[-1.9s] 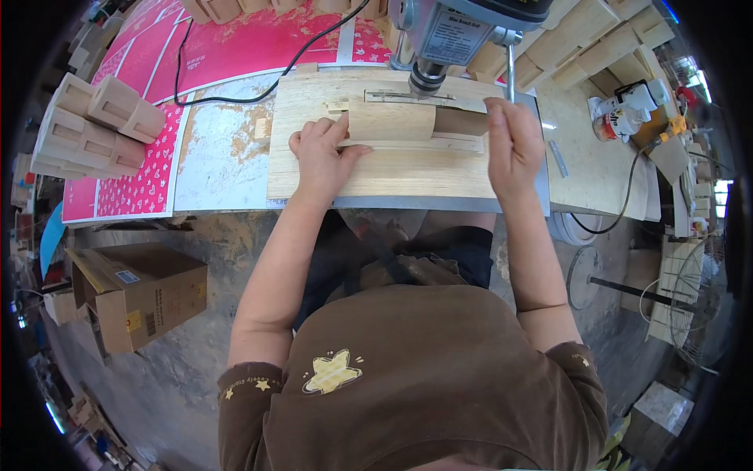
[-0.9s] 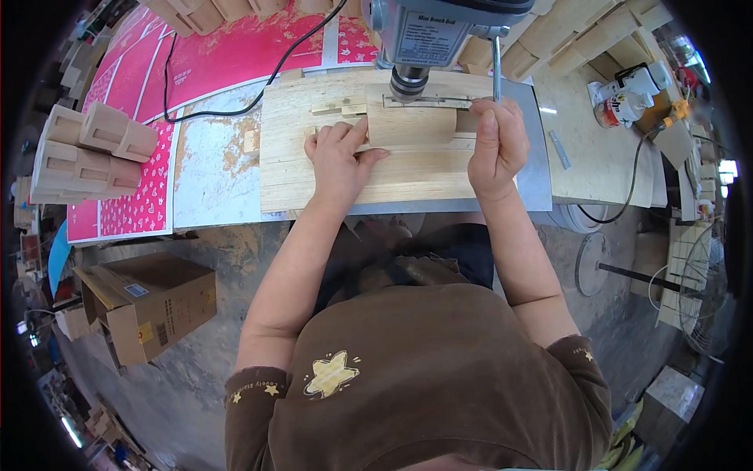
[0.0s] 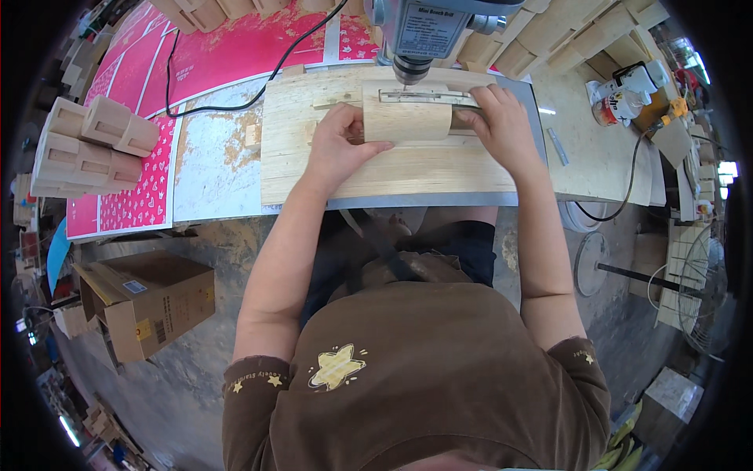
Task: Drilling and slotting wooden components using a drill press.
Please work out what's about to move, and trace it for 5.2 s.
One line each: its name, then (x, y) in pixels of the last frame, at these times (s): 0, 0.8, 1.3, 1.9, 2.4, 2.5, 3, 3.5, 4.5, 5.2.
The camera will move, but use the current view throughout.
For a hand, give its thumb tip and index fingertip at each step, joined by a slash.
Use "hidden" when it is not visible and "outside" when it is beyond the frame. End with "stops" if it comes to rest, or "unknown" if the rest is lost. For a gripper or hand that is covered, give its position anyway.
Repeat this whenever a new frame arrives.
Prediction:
slotted wooden cylinder: (407, 112) (327, 166) (394, 141) (382, 112) (378, 113) (381, 112) (378, 113) (414, 111) (411, 111) (291, 154)
wood and metal drilling guide jig: (462, 104) (441, 142) (446, 132) (432, 102) (438, 104) (441, 104) (438, 105) (470, 107) (468, 106) (456, 122)
drill press feed lever with red knob: hidden hidden hidden hidden hidden (520, 43) (511, 60) (548, 9) hidden hidden
left hand: (386, 148)/(368, 124) (297, 148)/(296, 166) (340, 121)/(348, 143) (358, 151)/(339, 114) (356, 151)/(339, 117) (357, 151)/(341, 117) (355, 152)/(338, 118) (384, 148)/(366, 114) (387, 144)/(373, 115) (274, 160)/(267, 162)
right hand: (466, 107)/(477, 97) (458, 152)/(466, 129) (458, 146)/(463, 120) (450, 103)/(456, 74) unknown

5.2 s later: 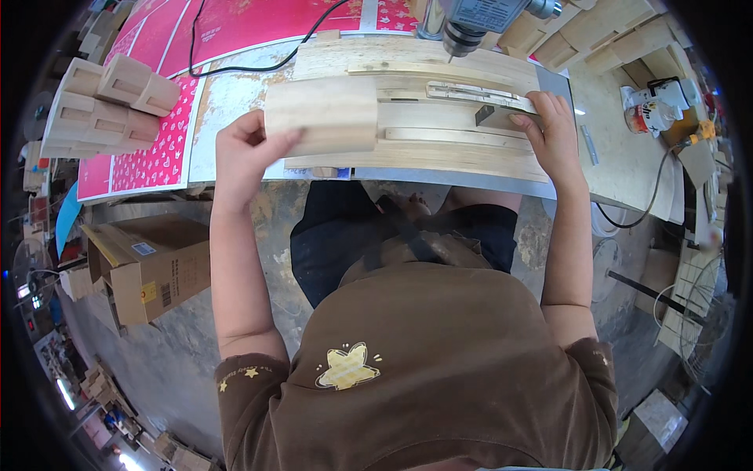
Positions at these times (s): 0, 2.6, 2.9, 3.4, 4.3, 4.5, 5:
slotted wooden cylinder: (321, 115) (454, 85) (450, 85) (453, 84) (261, 103) (202, 129) (185, 129)
wood and metal drilling guide jig: (494, 104) (513, 89) (510, 88) (513, 89) (493, 130) (469, 139) (477, 134)
drill press feed lever with red knob: hidden hidden (571, 34) (587, 27) hidden hidden hidden
left hand: (302, 120)/(294, 122) (420, 120)/(410, 87) (419, 120)/(406, 88) (422, 122)/(408, 84) (253, 128)/(233, 107) (210, 135)/(185, 124) (214, 136)/(177, 135)

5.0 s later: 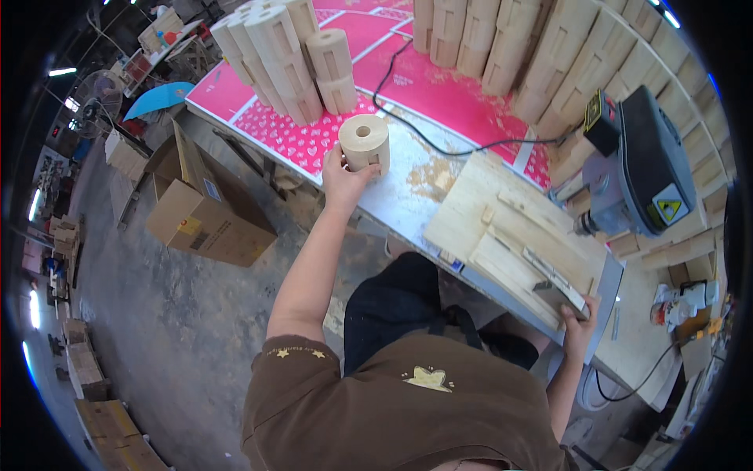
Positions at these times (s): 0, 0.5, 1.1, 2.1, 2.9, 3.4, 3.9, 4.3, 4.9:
slotted wooden cylinder: (366, 145) (323, 20) (317, 25) (328, 21) stops
slotted wooden cylinder: hidden hidden (695, 222) (695, 222) (681, 296) (516, 250) (485, 239) (537, 254) (534, 231)
wood and metal drilling guide jig: (557, 286) (556, 288) (555, 286) (568, 282) (568, 282) (568, 282) (557, 270) (565, 264) (569, 251)
left hand: (376, 167)/(346, 140) (337, 26)/(305, 20) (337, 42)/(296, 36) (497, 123)/(466, 77) (538, 296)/(551, 256) (496, 247)/(489, 197) (475, 225)/(465, 193) (511, 270)/(510, 217) (500, 246)/(507, 215)
right hand: (563, 309)/(578, 299) (557, 313)/(570, 304) (548, 314)/(560, 308) (658, 265)/(681, 254) (669, 311)/(689, 301) (559, 300)/(598, 274) (568, 289)/(579, 278) (572, 279)/(585, 268) (617, 244)/(625, 238)

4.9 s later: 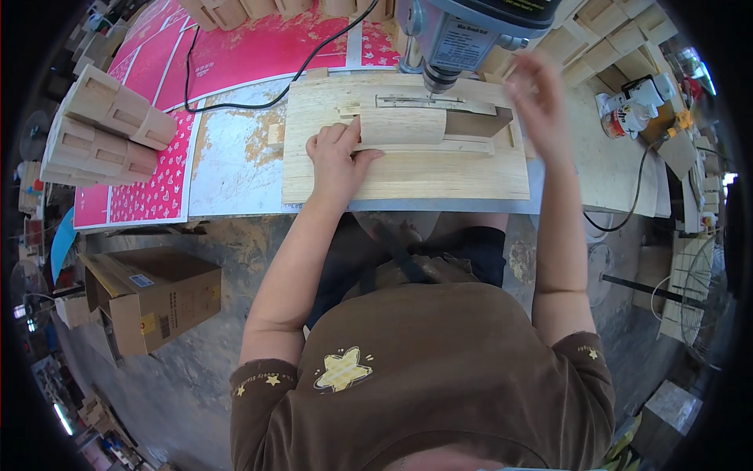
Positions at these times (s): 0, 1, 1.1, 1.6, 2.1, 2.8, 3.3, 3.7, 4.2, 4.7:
slotted wooden cylinder: (402, 118) (400, 118) (398, 119) (427, 121) (428, 119) (416, 126) (352, 149) (414, 140) (404, 115) (400, 118)
wood and metal drilling guide jig: (460, 113) (458, 116) (455, 115) (481, 118) (477, 117) (466, 123) (464, 135) (464, 133) (452, 111) (458, 115)
drill press feed lever with red knob: hidden (517, 81) (536, 64) (529, 55) (516, 79) (521, 2) hidden hidden hidden hidden
left hand: (378, 154)/(363, 120) (376, 154)/(361, 119) (375, 157)/(361, 121) (399, 153)/(385, 119) (400, 153)/(388, 120) (388, 155)/(381, 134) (322, 128)/(322, 148) (391, 136)/(379, 144) (384, 156)/(361, 117) (381, 155)/(361, 118)
right hand: (508, 76)/(516, 64) (505, 113)/(505, 111) (551, 88)/(545, 88) (565, 64)/(550, 72) (512, 114)/(514, 112) (476, 134)/(482, 112) (485, 146)/(491, 126) (474, 146)/(478, 126) (467, 124)/(466, 97) outside

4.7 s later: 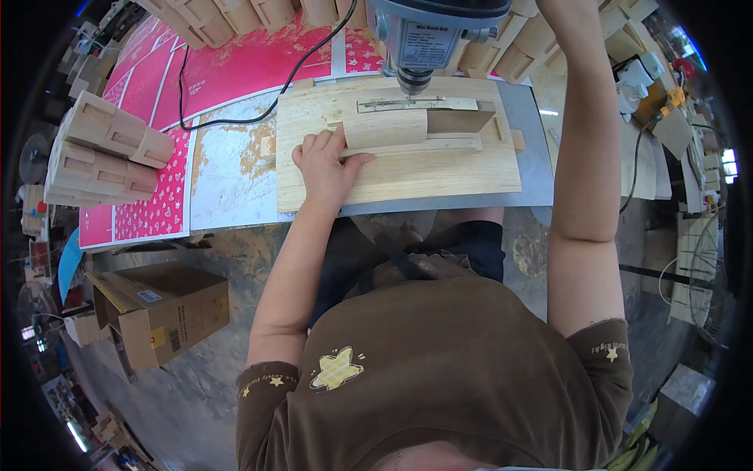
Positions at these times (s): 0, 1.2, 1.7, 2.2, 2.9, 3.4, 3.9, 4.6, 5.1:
slotted wooden cylinder: (385, 121) (417, 119) (416, 119) (420, 119) (315, 149) (400, 141) (387, 119) stops
wood and metal drilling guide jig: (442, 113) (473, 113) (463, 112) (473, 113) (449, 128) (450, 133) (439, 110) stops
drill press feed lever with red knob: hidden (522, 2) (489, 72) hidden hidden hidden hidden (514, 43) (503, 67)
left hand: (370, 159)/(347, 125) (398, 156)/(379, 118) (397, 154)/(378, 117) (401, 150)/(387, 123) (290, 149)/(290, 159) (372, 134)/(365, 148) (370, 159)/(346, 122) stops
right hand: outside outside (477, 110)/(476, 106) outside (474, 139)/(475, 119) (465, 142)/(467, 120) (452, 117)/(452, 88) (538, 37)/(527, 33) (510, 103)/(499, 95)

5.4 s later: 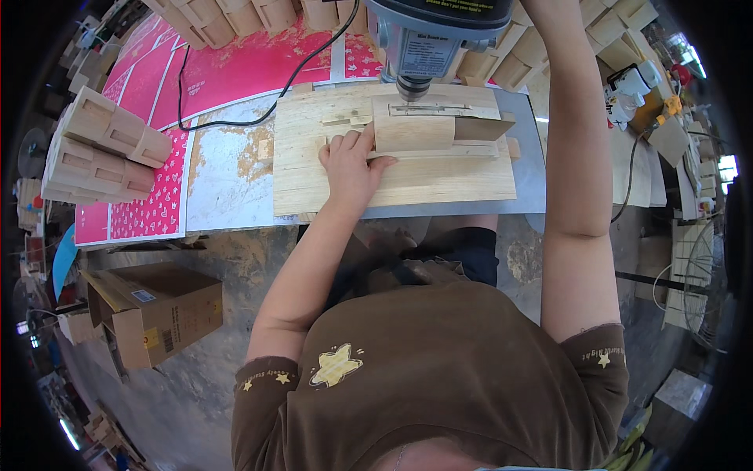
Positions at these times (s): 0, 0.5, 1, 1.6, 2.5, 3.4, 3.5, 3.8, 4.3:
slotted wooden cylinder: (413, 126) (410, 125) (408, 126) (354, 158) (138, 217) hidden hidden hidden (30, 163)
wood and metal drilling guide jig: (468, 120) (458, 119) (464, 119) (438, 146) (439, 164) (455, 179) (455, 179) (462, 187) (448, 184)
left hand: (392, 161)/(374, 126) (389, 160)/(371, 127) (394, 160)/(376, 130) (337, 186)/(321, 159) (167, 208)/(145, 209) unknown
right hand: outside (472, 116)/(469, 114) outside (471, 156)/(471, 143) (474, 174)/(470, 158) (498, 193)/(493, 175) (497, 194)/(493, 175) (498, 202)/(497, 183) (490, 204)/(486, 186)

